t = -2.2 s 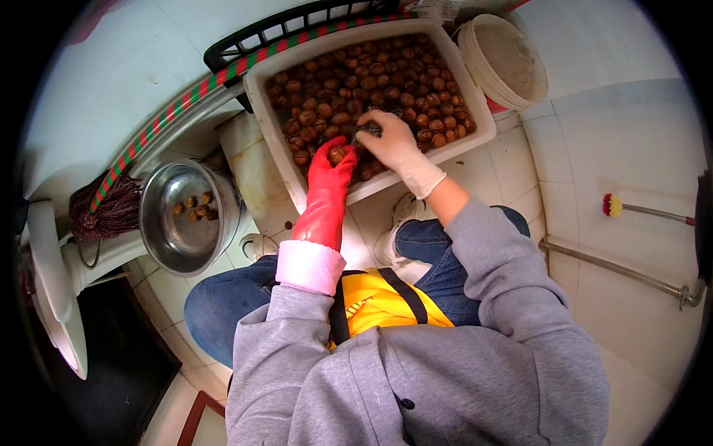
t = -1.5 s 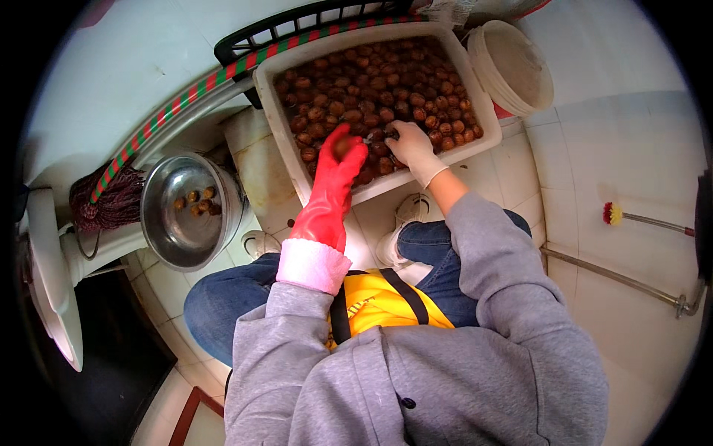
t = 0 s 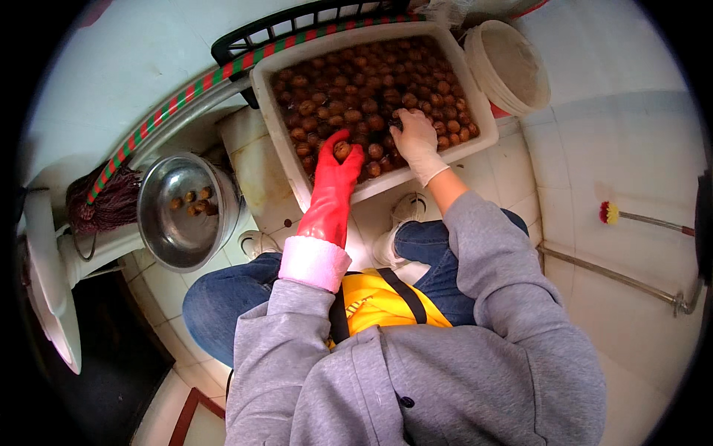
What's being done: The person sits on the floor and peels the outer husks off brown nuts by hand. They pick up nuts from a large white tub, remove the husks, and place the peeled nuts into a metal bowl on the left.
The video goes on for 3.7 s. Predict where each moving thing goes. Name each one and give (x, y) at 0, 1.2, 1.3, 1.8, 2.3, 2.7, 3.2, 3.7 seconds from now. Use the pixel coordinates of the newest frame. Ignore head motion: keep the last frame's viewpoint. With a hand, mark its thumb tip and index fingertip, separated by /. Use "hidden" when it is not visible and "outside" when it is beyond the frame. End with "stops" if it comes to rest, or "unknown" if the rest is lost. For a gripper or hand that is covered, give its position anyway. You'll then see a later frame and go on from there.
steel wool scrubber: (397, 124) (355, 152) (356, 144) (394, 125) (379, 129) (367, 138) (386, 128) (353, 153)
brown walnut: (342, 151) hidden hidden (346, 147) (362, 150) (351, 150) (348, 153) hidden
left hand: (358, 147)/(344, 134) (361, 152)/(349, 131) (361, 154)/(351, 134) (361, 145)/(352, 129) (372, 153)/(360, 130) (362, 151)/(346, 132) (357, 153)/(348, 140) (358, 155)/(350, 146)
right hand: (393, 130)/(399, 114) (347, 151)/(351, 147) (351, 139)/(355, 135) (396, 133)/(398, 119) (377, 128)/(378, 121) (358, 141)/(358, 130) (377, 135)/(380, 122) (349, 153)/(350, 146)

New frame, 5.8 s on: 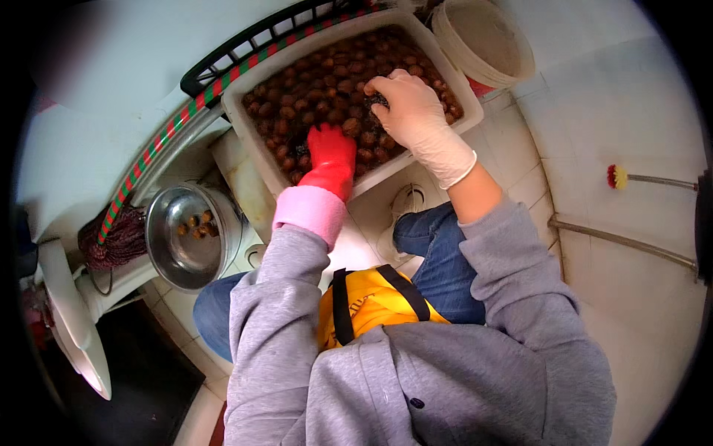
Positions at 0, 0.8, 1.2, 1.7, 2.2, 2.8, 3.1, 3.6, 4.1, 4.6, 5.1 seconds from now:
steel wool scrubber: (378, 103) (370, 98) (364, 102) (375, 108) (373, 105) (368, 125) (361, 123) (329, 150) (317, 157) (349, 132) (377, 121)
left hand: (336, 141)/(325, 136) (279, 116)/(312, 102) (182, 151)/(203, 130) (200, 221)/(196, 230) (352, 142)/(343, 115) (339, 147)/(325, 143) (344, 149)/(331, 141) (346, 155)/(336, 145) (334, 153)/(329, 143) (338, 147)/(330, 138) (329, 148)/(313, 139)
right hand: (378, 110)/(373, 92) (372, 104)/(369, 90) (366, 108)/(359, 90) (377, 112)/(372, 92) (372, 111)/(370, 95) (364, 132)/(368, 117) (354, 134)/(355, 120) (330, 151)/(331, 143) (322, 156)/(323, 151) (339, 139)/(344, 128) (376, 135)/(376, 110)

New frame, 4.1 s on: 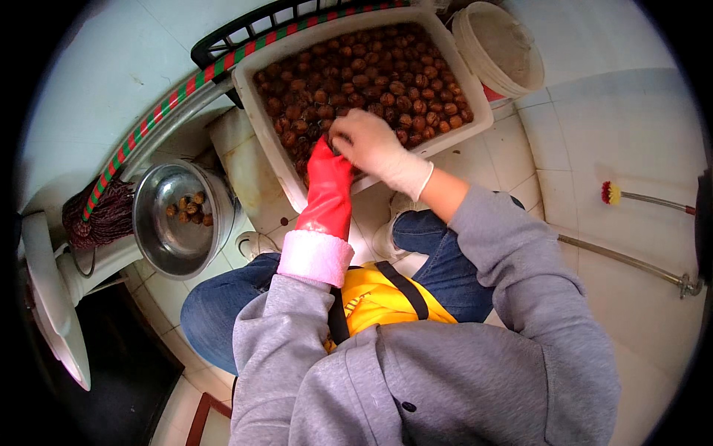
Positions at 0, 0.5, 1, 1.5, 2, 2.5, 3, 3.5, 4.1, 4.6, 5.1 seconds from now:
steel wool scrubber: (340, 137) (373, 118) (400, 114) (381, 118) (369, 121) (349, 143) (379, 117) (340, 145) (349, 135) (391, 114) (374, 116)
brown walnut: (342, 140) (341, 136) (339, 135) (361, 139) (344, 138) (345, 139) (346, 139) (342, 141) (338, 143) (341, 135) (353, 136)
left hand: (357, 136)/(352, 126) (363, 131)/(354, 121) (353, 131)/(336, 119) (362, 139)/(346, 122) (355, 137)/(341, 121) (365, 141)/(346, 124) (358, 139)/(341, 119) (345, 138)/(338, 123) (354, 140)/(341, 126) (359, 135)/(344, 117) (361, 139)/(346, 122)
right hand: (346, 137)/(347, 132) (363, 124)/(368, 114) (396, 126)/(400, 103) (370, 123)/(372, 111) (363, 127)/(362, 115) (354, 140)/(352, 128) (370, 123)/(374, 111) (341, 145)/(340, 131) (344, 139)/(347, 129) (386, 123)/(388, 108) (357, 121)/(358, 114)

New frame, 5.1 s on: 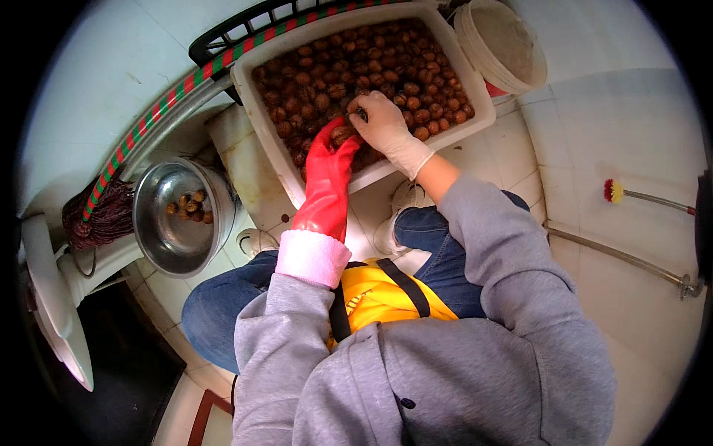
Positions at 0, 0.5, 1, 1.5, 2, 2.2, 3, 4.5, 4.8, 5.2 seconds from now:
steel wool scrubber: (360, 114) (378, 115) (367, 109) (330, 140) (365, 117) (340, 135) (367, 136) (353, 129) (329, 143) (344, 136)
brown walnut: (341, 136) (328, 135) (328, 135) (331, 139) (333, 142) (333, 141) (333, 133) (339, 141) (322, 149) (335, 145)
left hand: (349, 138)/(332, 122) (347, 136)/(329, 116) (346, 138)/(331, 115) (344, 140)/(325, 120) (347, 144)/(318, 112) (345, 146)/(318, 115) (347, 143)/(317, 111) (346, 148)/(331, 129) (329, 145)/(322, 131) (352, 147)/(337, 127)
right hand: (344, 120)/(344, 113) (372, 119)/(376, 110) (361, 112)/(365, 101) (332, 141)/(332, 122) (356, 123)/(357, 113) (337, 135)/(337, 125) (344, 134)/(342, 119) (343, 133)/(344, 128) (321, 148)/(323, 142) (343, 136)/(344, 133)

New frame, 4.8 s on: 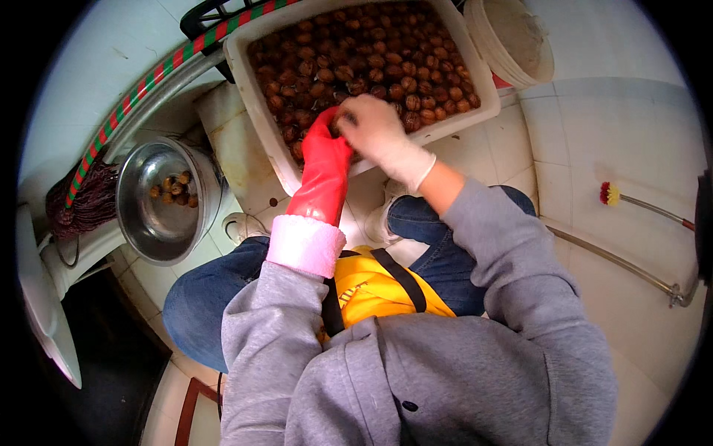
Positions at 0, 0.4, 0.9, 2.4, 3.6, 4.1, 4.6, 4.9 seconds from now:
steel wool scrubber: (348, 118) (363, 114) (368, 106) (383, 99) (384, 104) (376, 128) (372, 96) (378, 97)
brown walnut: (336, 125) (353, 121) (356, 122) (372, 113) (369, 91) (360, 95) (345, 115) (355, 113)
left hand: (345, 121)/(339, 106) (369, 126)/(355, 104) (364, 129)/(349, 110) (378, 124)/(365, 98) (371, 104)/(359, 81) (372, 100)/(363, 78) (351, 121)/(335, 105) (364, 118)/(353, 103)
right hand: (339, 122)/(341, 117) (362, 114)/(363, 111) (362, 115)/(366, 98) (373, 106)/(376, 90) (371, 108)/(357, 77) (366, 108)/(357, 101) (363, 111)/(363, 88) (368, 101)/(368, 88)

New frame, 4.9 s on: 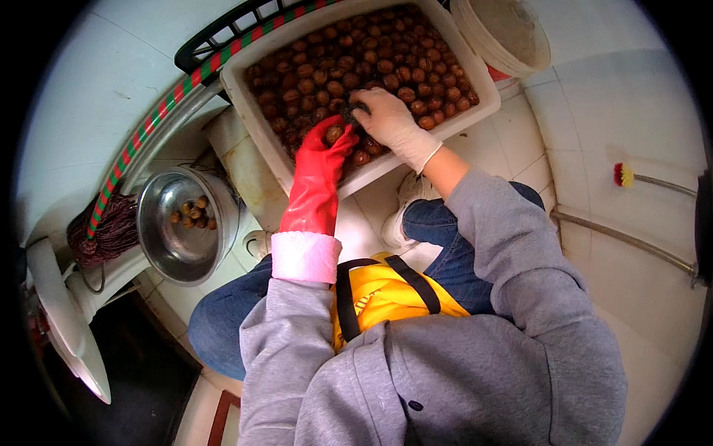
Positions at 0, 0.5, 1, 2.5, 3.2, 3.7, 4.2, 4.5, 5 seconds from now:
steel wool scrubber: (356, 110) (391, 90) (389, 76) (392, 76) (381, 110) (329, 133) (346, 125) (355, 122) (346, 127)
brown walnut: (333, 135) hidden hidden (169, 234) (169, 234) (169, 234) hidden hidden hidden
brown walnut: hidden hidden hidden hidden (314, 133) (326, 136) (338, 139) (349, 138) (340, 138)
left hand: (347, 134)/(335, 120) (338, 130)/(319, 110) (344, 122)/(324, 109) (391, 145)/(387, 123) (291, 131)/(306, 115) (309, 135)/(322, 118) (352, 134)/(332, 116) (356, 133)/(350, 121) (356, 136)/(339, 127)
right hand: (347, 117)/(345, 103) (394, 99)/(389, 68) (386, 85)/(383, 54) (389, 86)/(389, 58) (380, 121)/(380, 100) (328, 133)/(327, 119) (340, 128)/(340, 118) (349, 128)/(350, 118) (342, 129)/(341, 122)

